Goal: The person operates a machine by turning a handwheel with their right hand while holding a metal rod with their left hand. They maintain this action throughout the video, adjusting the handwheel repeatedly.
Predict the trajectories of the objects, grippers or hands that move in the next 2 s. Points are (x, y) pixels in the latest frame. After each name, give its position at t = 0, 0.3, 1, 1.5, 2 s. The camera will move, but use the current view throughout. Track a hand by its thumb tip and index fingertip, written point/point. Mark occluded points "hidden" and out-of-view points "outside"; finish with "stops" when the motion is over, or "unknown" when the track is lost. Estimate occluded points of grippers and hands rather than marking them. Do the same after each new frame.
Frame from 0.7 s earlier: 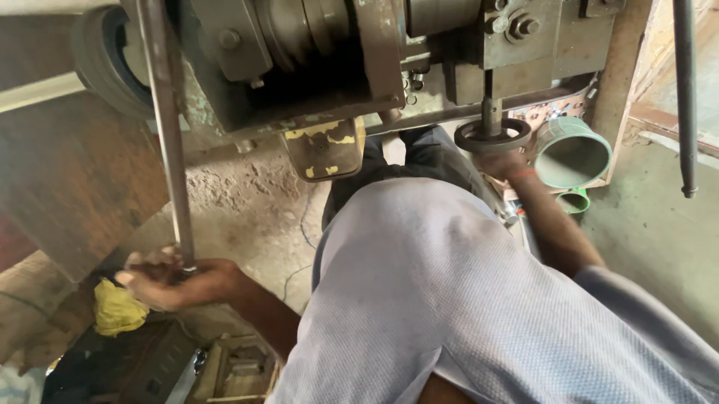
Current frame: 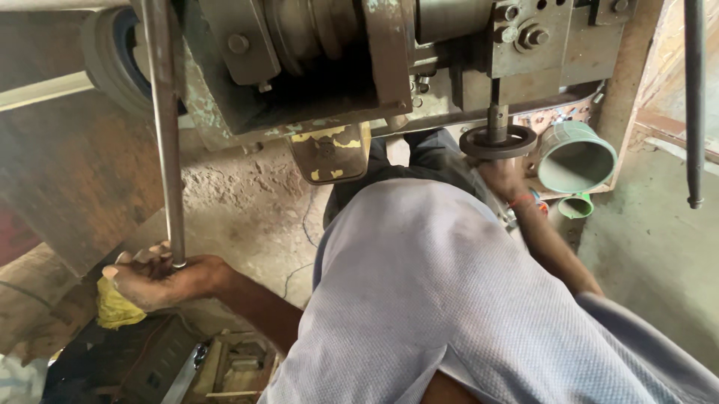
long metal lever rod: (167, 135) (171, 135) (172, 137) (175, 136) (189, 133)
left hand: (118, 283)/(130, 252) (116, 280)/(142, 249) (115, 277)/(142, 249) (120, 273)/(140, 248) (180, 258)/(151, 270)
right hand: (474, 150)/(476, 149) (549, 129)/(515, 132) (563, 120)/(520, 135) (509, 153)/(507, 152) (499, 149)/(494, 142)

